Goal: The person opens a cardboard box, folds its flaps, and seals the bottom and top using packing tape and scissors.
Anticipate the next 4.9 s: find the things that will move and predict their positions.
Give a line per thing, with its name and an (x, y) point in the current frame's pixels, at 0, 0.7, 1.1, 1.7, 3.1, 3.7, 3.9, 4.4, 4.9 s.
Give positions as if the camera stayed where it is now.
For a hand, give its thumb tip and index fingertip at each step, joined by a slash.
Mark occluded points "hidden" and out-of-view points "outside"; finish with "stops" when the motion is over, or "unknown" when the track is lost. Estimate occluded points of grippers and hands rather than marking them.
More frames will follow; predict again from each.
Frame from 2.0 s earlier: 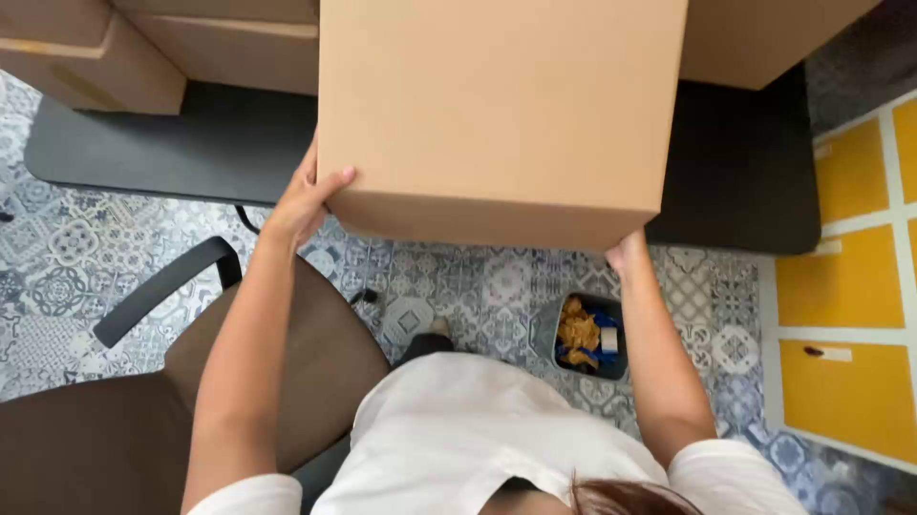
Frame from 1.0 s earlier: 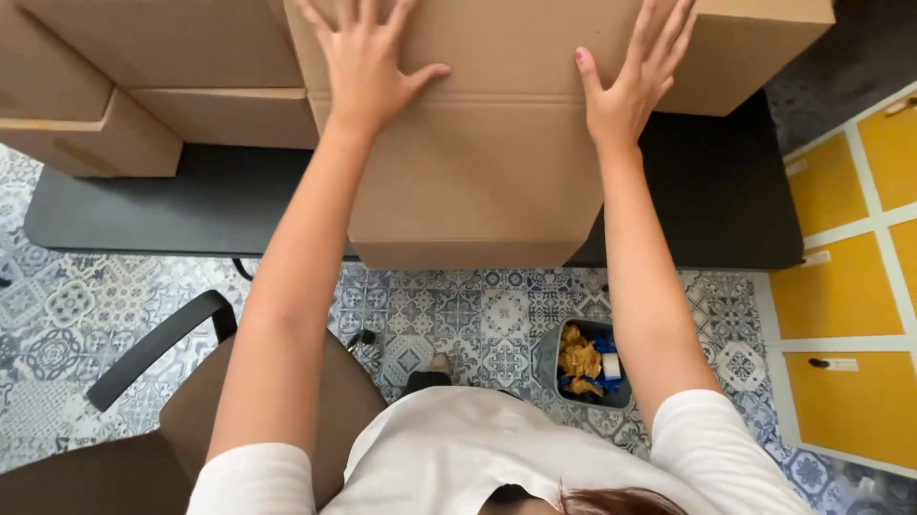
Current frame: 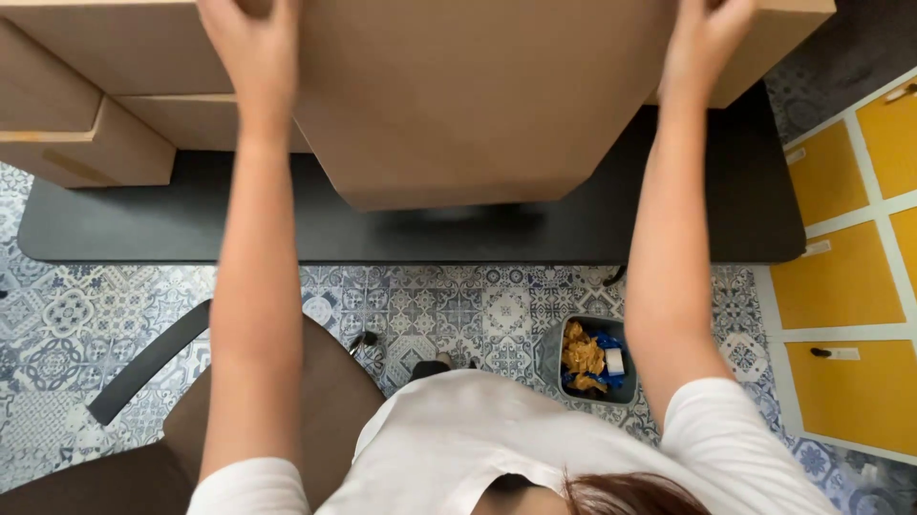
large cardboard box: (480, 79) (491, 134) (476, 91) (477, 114) (483, 59) (493, 21) (494, 11) (478, 28) (469, 43)
left hand: outside (334, 152)/(252, 118) (365, 183)/(297, 163) (351, 166)/(292, 137) (332, 179)/(317, 172) (325, 148)/(359, 148) (240, 0)/(268, 9) (519, 86)/(512, 102) (399, 95)/(371, 71)
right hand: (662, 22)/outside (671, 135)/(723, 107) (600, 176)/(640, 154) (625, 163)/(638, 165) (696, 80)/(664, 90) outside outside (504, 33)/(525, 65) (519, 35)/(510, 49)

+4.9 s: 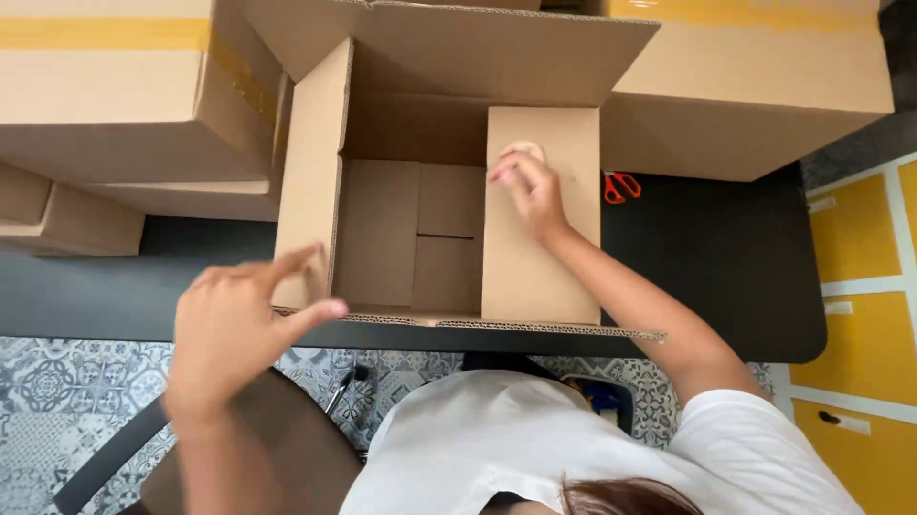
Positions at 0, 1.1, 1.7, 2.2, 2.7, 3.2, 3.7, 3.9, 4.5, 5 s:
large cardboard box: (437, 200) (444, 189) (441, 192) (442, 190) (417, 230) (416, 238) (441, 227) (450, 216) (447, 219) (444, 222)
roll of tan packing tape: hidden hidden hidden hidden (532, 119) (524, 119) (532, 102) (559, 28) (442, 165) (402, 191)
left hand: (338, 306)/(312, 255) (395, 199)/(347, 163) (392, 193)/(385, 156) (427, 190)/(445, 167) (393, 243)/(413, 216) (378, 249)/(409, 215) (403, 238)/(434, 198) (414, 234)/(445, 187) (420, 227)/(402, 187) (402, 235)/(385, 180)
right hand: (502, 169)/(493, 179) (599, 34)/outside (544, 207)/(550, 170) (617, 184)/(619, 168) (550, 168)/(539, 154) (523, 134)/(533, 98) (530, 122)/(540, 98) (549, 73)/(570, 37) (461, 208)/(457, 152) (441, 210)/(444, 154)

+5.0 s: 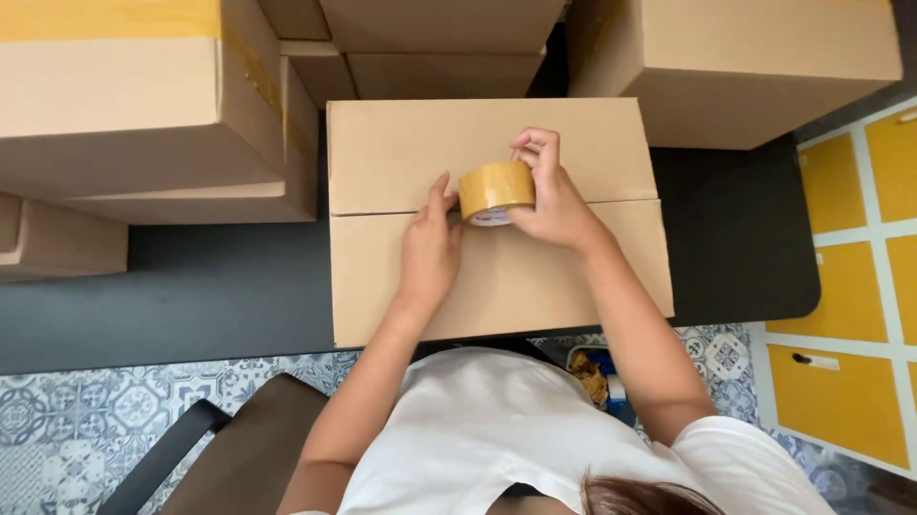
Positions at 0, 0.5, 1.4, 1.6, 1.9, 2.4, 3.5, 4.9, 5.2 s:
roll of tan packing tape: (496, 193) (496, 212) (511, 212) (510, 211) (510, 211) (516, 212) (513, 219) (529, 204) (538, 207)
left hand: (462, 233)/(446, 176) (485, 196)/(507, 183) (495, 202)/(505, 188) (495, 199)/(503, 190) (491, 196)/(492, 198) (494, 183)/(505, 187) (495, 169)/(486, 179) (512, 175)/(512, 170) (520, 161)/(520, 171)
right hand: (513, 206)/(523, 147) (525, 217)/(518, 174) (530, 215)/(518, 171) (530, 214)/(518, 170) (529, 216)/(517, 171) (531, 215)/(517, 168) (523, 215)/(510, 169) (535, 192)/(532, 156) (537, 197)/(540, 162)

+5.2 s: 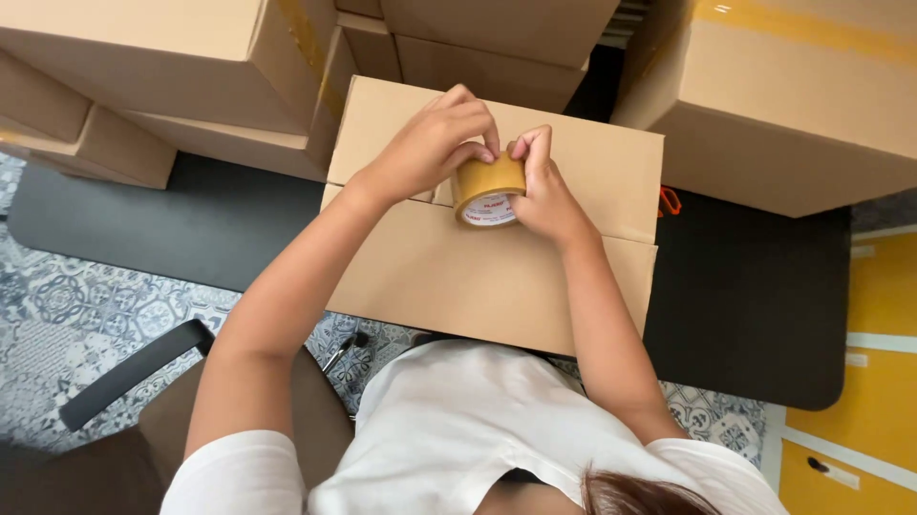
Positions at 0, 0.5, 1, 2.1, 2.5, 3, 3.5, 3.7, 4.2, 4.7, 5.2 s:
roll of tan packing tape: (490, 190) (531, 151) (409, 135) (444, 169) (394, 172) (370, 173) (379, 174) (380, 173) (390, 168) (404, 171) (452, 178)
left hand: (492, 147)/(489, 156) (381, 134)/(392, 147) (320, 154)/(320, 158) (257, 159)/(259, 165) (266, 162)/(268, 167) (238, 157)/(238, 160) (310, 186)/(311, 188) (350, 207)/(353, 207) (334, 223)/(331, 217) (307, 184)/(292, 155) (360, 215)/(361, 119)
right hand: (515, 193)/(522, 158) (540, 159)/(556, 134) (456, 186)/(461, 133) (459, 175)/(468, 143) (411, 171)/(401, 150) (378, 147)/(388, 150) (386, 149)/(397, 152) (388, 150)/(399, 155) (399, 146)/(407, 149) (416, 161)/(424, 151) (481, 188)/(475, 158)

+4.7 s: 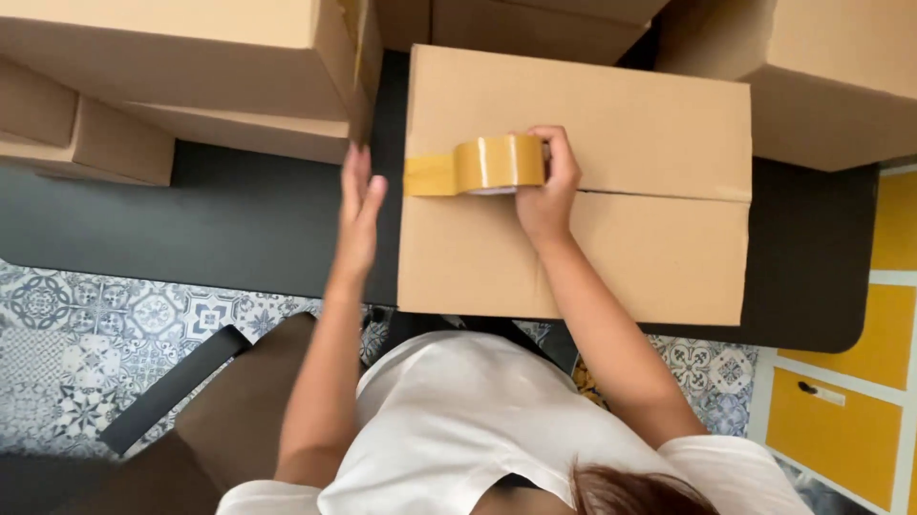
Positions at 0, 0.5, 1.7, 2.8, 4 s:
large cardboard box: (576, 189) (579, 187) (584, 183) (598, 208) (652, 280)
roll of tan packing tape: (500, 163) (560, 170) (799, 214) (716, 289) (656, 305)
left hand: (380, 181)/(354, 146) (441, 212)/(448, 105) (438, 204)/(461, 104) (701, 336)/(732, 243) (647, 330)/(698, 292)
right hand: (512, 151)/(526, 141) (589, 178)/(591, 148) (827, 211)/(813, 183) (722, 293)/(734, 269) (659, 299)/(651, 293)

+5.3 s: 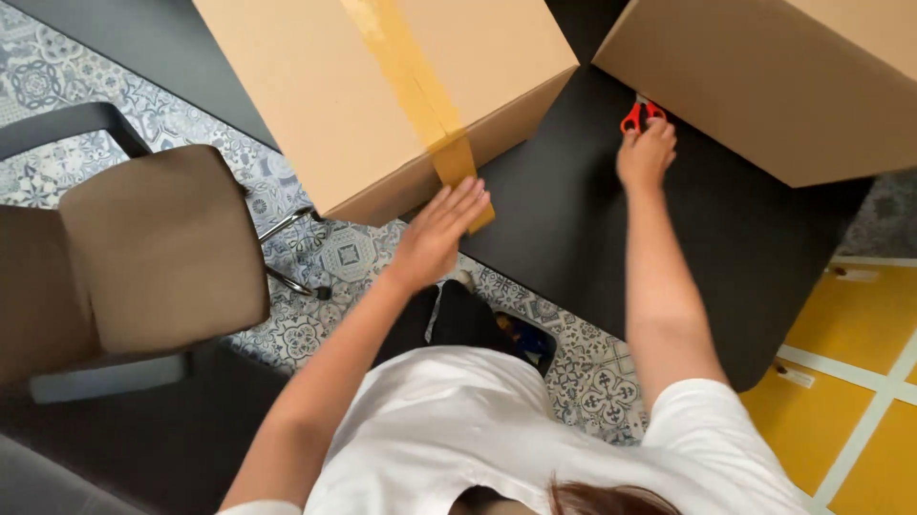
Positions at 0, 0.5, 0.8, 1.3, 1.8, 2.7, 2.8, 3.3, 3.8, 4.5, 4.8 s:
roll of tan packing tape: (474, 209) (464, 202) (466, 204) (483, 222) (480, 220) (518, 259) (526, 250) (526, 201) (521, 204) (512, 210) (512, 210)
red-handled scissors: (642, 110) (639, 112) (624, 147) (537, 151) (509, 169) (563, 179) (570, 186) (552, 177) stops
left hand: (453, 228)/(488, 196) (474, 197)/(426, 189) (477, 201)/(448, 182) (485, 206)/(478, 196) (478, 204)/(473, 192) (536, 246)/(523, 231) (542, 249)/(531, 225) (555, 228)/(556, 202) (456, 210)/(430, 179) (465, 183)/(460, 195) (457, 168)/(451, 172)
right hand: (631, 132)/(649, 123) (629, 133)/(659, 122) (630, 168)/(634, 165) (567, 181)/(559, 138) (546, 183)/(533, 166) (580, 206)/(588, 173) (580, 218)/(600, 186) (555, 155)/(557, 141) (467, 146)/(473, 131) (464, 159)/(479, 139) (459, 161)/(470, 151)

